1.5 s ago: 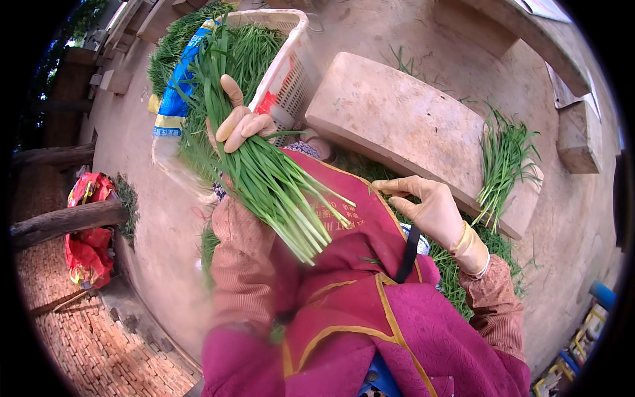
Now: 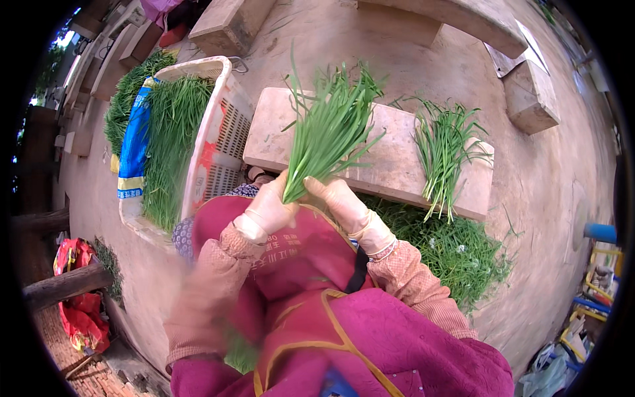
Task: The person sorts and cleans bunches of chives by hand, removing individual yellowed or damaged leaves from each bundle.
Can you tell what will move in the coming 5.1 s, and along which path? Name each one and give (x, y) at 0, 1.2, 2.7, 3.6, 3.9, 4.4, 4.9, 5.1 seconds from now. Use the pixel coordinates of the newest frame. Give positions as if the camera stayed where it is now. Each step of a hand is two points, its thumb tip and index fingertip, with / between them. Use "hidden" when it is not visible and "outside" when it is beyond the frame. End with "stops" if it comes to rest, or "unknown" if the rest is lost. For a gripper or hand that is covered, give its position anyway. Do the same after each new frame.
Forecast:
large bunch of green chives: (322, 134) (327, 174) (326, 175) (325, 178) (325, 176) (322, 175) (320, 171) (325, 167)
left hand: (297, 204)/(300, 172) (330, 227)/(337, 215) (329, 212)/(351, 213) (336, 226)/(346, 208) (337, 228)/(345, 209) (335, 224)/(341, 214) (332, 219)/(343, 200) (333, 219)/(346, 207)
right hand: (303, 183)/(293, 176) (348, 200)/(344, 198) (351, 172)/(344, 144) (358, 160)/(356, 156) (355, 167)/(340, 160) (334, 187)/(325, 184) (338, 170)/(334, 171) (348, 152)/(348, 155)

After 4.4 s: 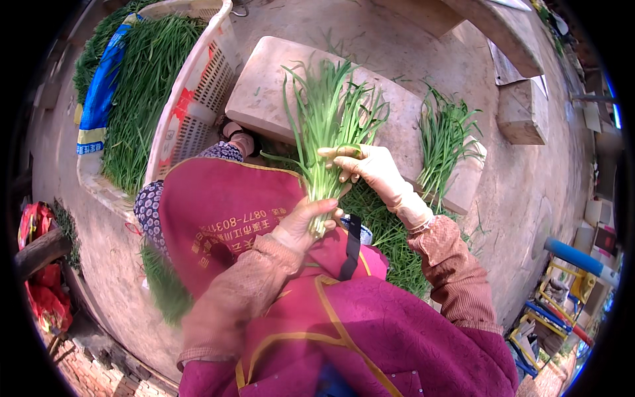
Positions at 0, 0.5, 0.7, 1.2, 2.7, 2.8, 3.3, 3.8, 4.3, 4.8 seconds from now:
large bunch of green chives: (323, 144) (325, 139) (330, 135) (329, 138) (375, 40) (378, 28) (366, 132) (318, 158) (296, 197) (296, 200)
left hand: (333, 202)/(338, 190) (334, 198)/(344, 176) (334, 197)/(346, 184) (338, 201)/(339, 184) (362, 104)/(360, 86) (367, 107)/(364, 77) (299, 152)/(324, 145) (313, 219)/(328, 190) (288, 262)/(298, 234) (297, 267)/(298, 246)
right hand: (340, 162)/(328, 156) (346, 142)/(338, 142) (359, 124)/(354, 126) (396, 208)/(390, 189) (345, 86)/(344, 77) (360, 62)/(355, 57) (380, 91)/(344, 86) (370, 114)/(341, 120) (335, 202)/(318, 167) (309, 229)/(292, 222)

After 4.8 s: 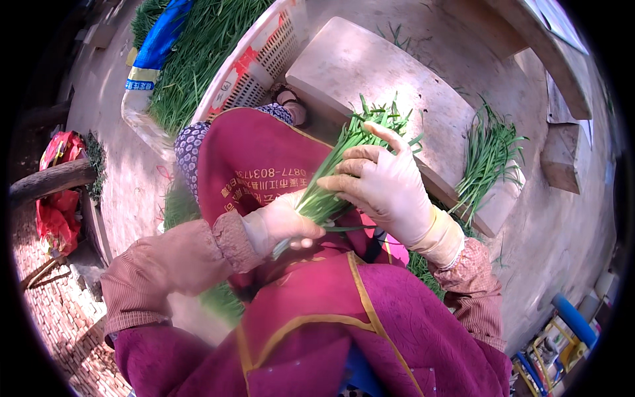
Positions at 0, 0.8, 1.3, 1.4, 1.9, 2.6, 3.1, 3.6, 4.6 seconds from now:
large bunch of green chives: (339, 169) (319, 190) (291, 213) (285, 215) (278, 220) (282, 223) stops
left hand: (322, 233)/(329, 214) (285, 248)/(298, 234) (241, 286)/(256, 266) (234, 289)/(247, 271) (229, 285)/(239, 273) (230, 284)/(242, 271) stops
right hand: (347, 196)/(332, 184) (428, 171)/(423, 159) (418, 194)/(402, 178) (421, 187)/(410, 171) (392, 179)/(383, 157) (330, 127)/(327, 125) (401, 154)/(391, 144) (389, 153)/(383, 148) (385, 163)/(380, 154)

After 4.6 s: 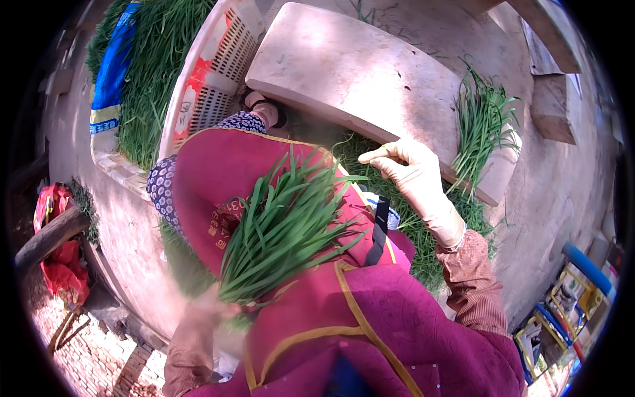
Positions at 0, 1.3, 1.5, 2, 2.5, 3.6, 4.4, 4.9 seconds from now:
large bunch of green chives: (280, 233) (281, 235) (281, 231) (265, 237) (331, 25) (355, 135) (356, 158) (363, 158)
left hand: (240, 312)/(249, 292) (240, 310)/(248, 289) (241, 308)/(248, 289) (227, 316)/(232, 292) (182, 66)/outside (334, 215)/(344, 177) (362, 234)/(353, 202) (328, 223)/(329, 191)
right hand: (372, 162)/(365, 152) (374, 142)/(371, 163) (360, 149)/(354, 129) (339, 135)/(337, 139) (312, 259)/(227, 193) (355, 173)/(308, 134) (369, 155)/(336, 149) (373, 159)/(341, 146)

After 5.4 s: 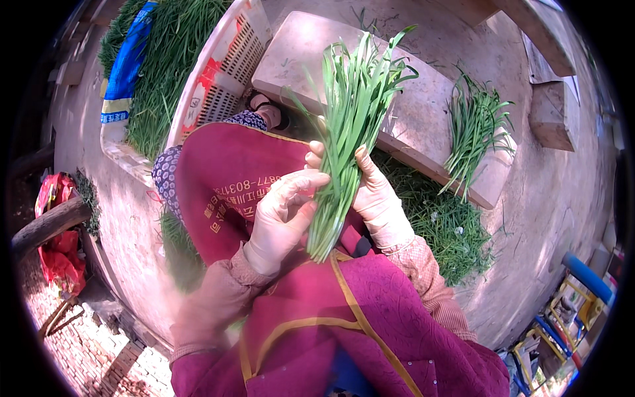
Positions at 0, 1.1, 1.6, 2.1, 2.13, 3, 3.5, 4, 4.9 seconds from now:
large bunch of green chives: (347, 144) (361, 144) (375, 147) (378, 141) (378, 141) (404, 127) (377, 125) (311, 188) (261, 219)
single long chive leaf: hidden hidden (264, 133) (306, 120) (311, 123) (162, 113) (313, 111) (340, 66) (340, 66)
left hand: (316, 206)/(319, 178) (337, 197)/(327, 179) (318, 173)/(313, 167) (343, 184)/(337, 152) (343, 186)/(340, 156) (247, 142)/(249, 122) (343, 167)/(348, 133) (262, 275)/(281, 246) (238, 304)/(247, 275)
right hand: (366, 146)/(325, 128) (361, 150)/(338, 143) (384, 127)/(363, 116) (376, 132)/(361, 138) (375, 133)/(360, 138) (399, 113)/(386, 117) (382, 122)/(359, 117) (434, 127)/(414, 112) (391, 155)/(377, 140)

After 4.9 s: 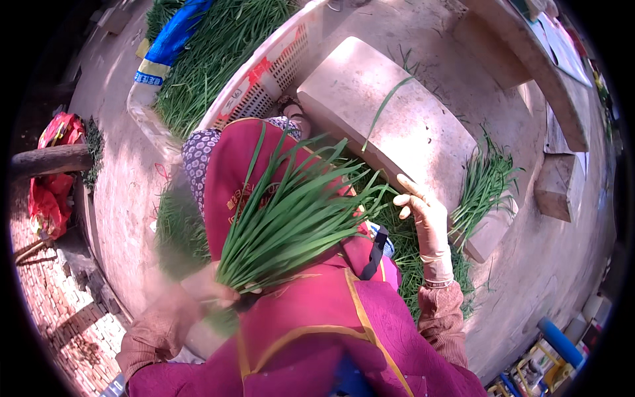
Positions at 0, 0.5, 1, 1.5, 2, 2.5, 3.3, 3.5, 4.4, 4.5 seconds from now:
large bunch of green chives: (283, 223) (134, 225) (207, 279) (200, 215) (194, 238) (202, 231) hidden hidden hidden hidden
small bunch of green chives: (483, 189) (483, 189) (483, 189) (483, 189) (483, 189) (483, 189) (483, 189) (483, 189) (480, 184) (475, 175)
left hand: (236, 298)/(251, 273) (142, 259)/(138, 234) (180, 304)/(172, 278) (176, 295)/(143, 278) (168, 246)/(169, 244) (177, 244)/(178, 261) (137, 212)/(134, 205) (170, 115)/(177, 102) (459, 205)/(457, 190) (454, 202)/(453, 190)
right hand: (414, 199)/(404, 182) (216, 258)/(204, 158) (191, 312)/(154, 279) (196, 243)/(186, 233) (196, 238)/(160, 228) (293, 95)/(267, 88) (469, 168)/(463, 154) (494, 231)/(494, 216) (457, 203)/(459, 193) (452, 198)/(453, 185)

